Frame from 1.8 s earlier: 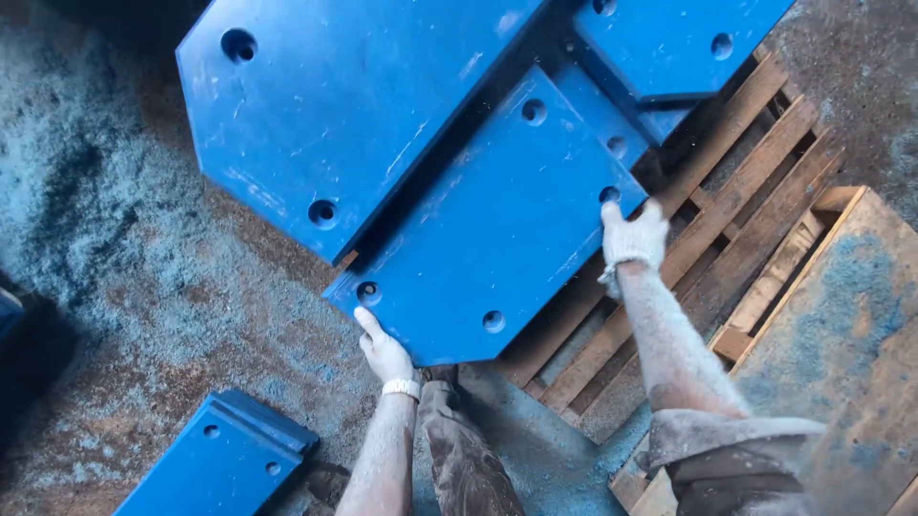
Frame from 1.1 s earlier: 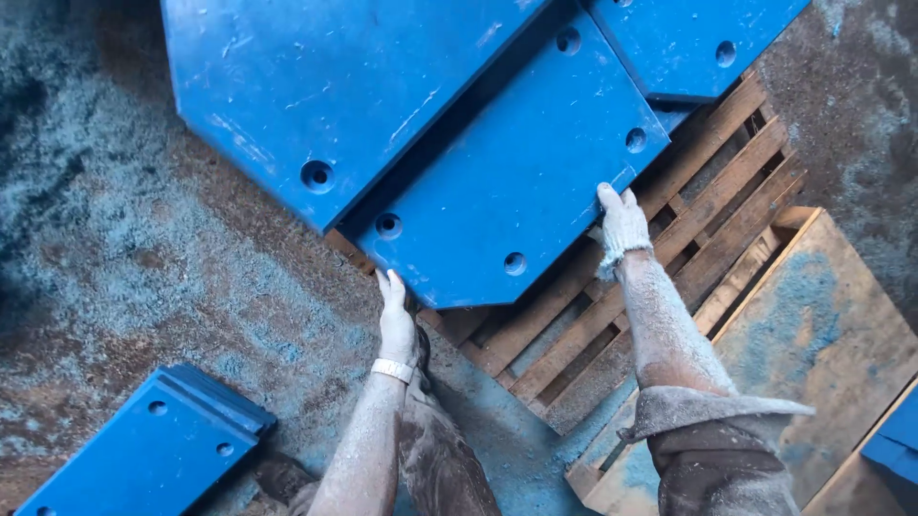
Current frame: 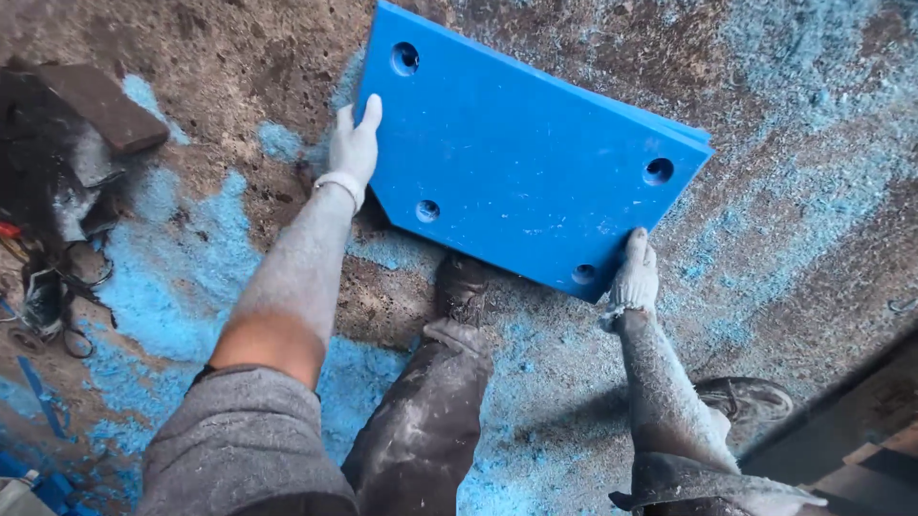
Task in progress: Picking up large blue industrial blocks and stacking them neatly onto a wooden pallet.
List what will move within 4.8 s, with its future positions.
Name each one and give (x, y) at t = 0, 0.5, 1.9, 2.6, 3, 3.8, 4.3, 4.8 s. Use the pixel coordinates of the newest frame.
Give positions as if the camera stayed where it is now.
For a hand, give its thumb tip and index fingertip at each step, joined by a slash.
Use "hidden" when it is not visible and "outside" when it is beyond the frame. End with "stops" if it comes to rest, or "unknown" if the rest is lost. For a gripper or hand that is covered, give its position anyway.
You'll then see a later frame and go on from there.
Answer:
bunch of blue plastic plates with four holes: (524, 161) (569, 228) outside outside outside outside outside outside
left hand: (380, 102)/(359, 109) (413, 151)/(392, 172) outside outside outside outside outside outside
right hand: (641, 224)/(634, 238) (687, 274)/(658, 314) outside outside outside outside outside outside

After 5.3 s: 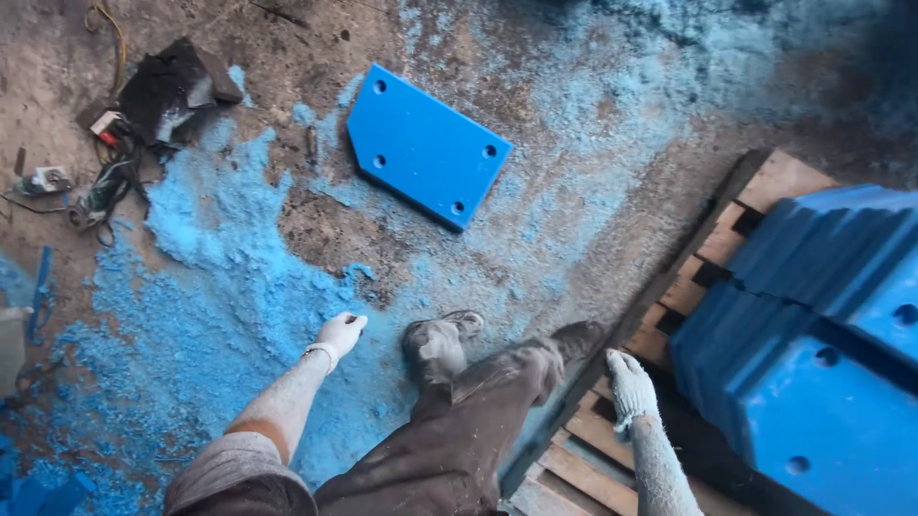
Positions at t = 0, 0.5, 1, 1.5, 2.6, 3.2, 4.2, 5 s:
bunch of blue plastic plates with four holes: (427, 146) (427, 146) (432, 177) (440, 172) (431, 180) (406, 176) (600, 374) (767, 481)
left hand: (365, 322)/(359, 330) (333, 250)/(329, 257) (371, 195)/(356, 201) (383, 189)/(360, 184) (382, 106)/(374, 129) (336, 93)/(345, 109) (536, 263)/(548, 265) (766, 394)/(705, 369)
right hand: (611, 355)/(612, 358) (471, 304)/(481, 317) (466, 261)/(478, 271) (473, 253)/(481, 262) (463, 253)/(466, 264) (485, 263)/(471, 272) outside outside

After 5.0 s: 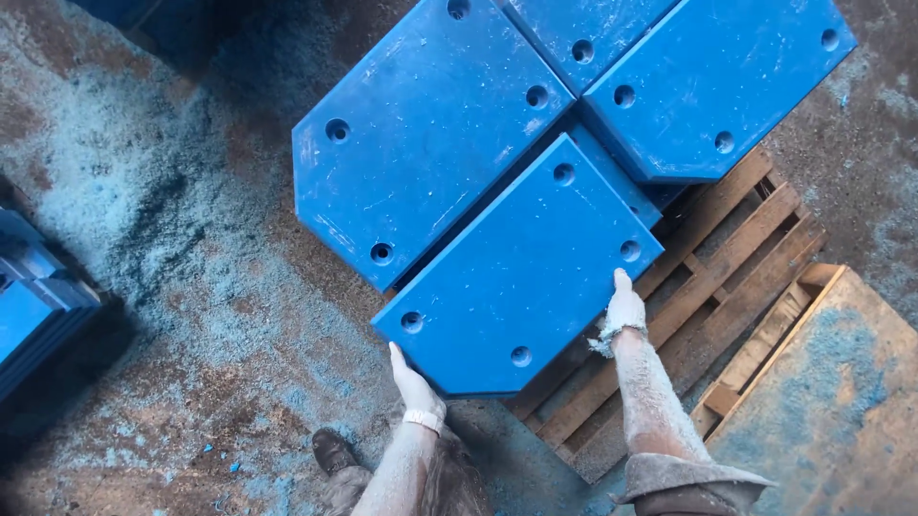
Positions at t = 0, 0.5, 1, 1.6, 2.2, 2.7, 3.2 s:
bunch of blue plastic plates with four holes: (516, 272) (542, 220) (542, 220) (542, 220) hidden hidden hidden
left hand: (388, 329)/(394, 339) (296, 472)/(312, 469) unknown
right hand: (612, 269)/(613, 295) (581, 435)/(586, 440) (520, 398)/(528, 409) (500, 366)/(505, 364) (440, 230)/(442, 244) unknown

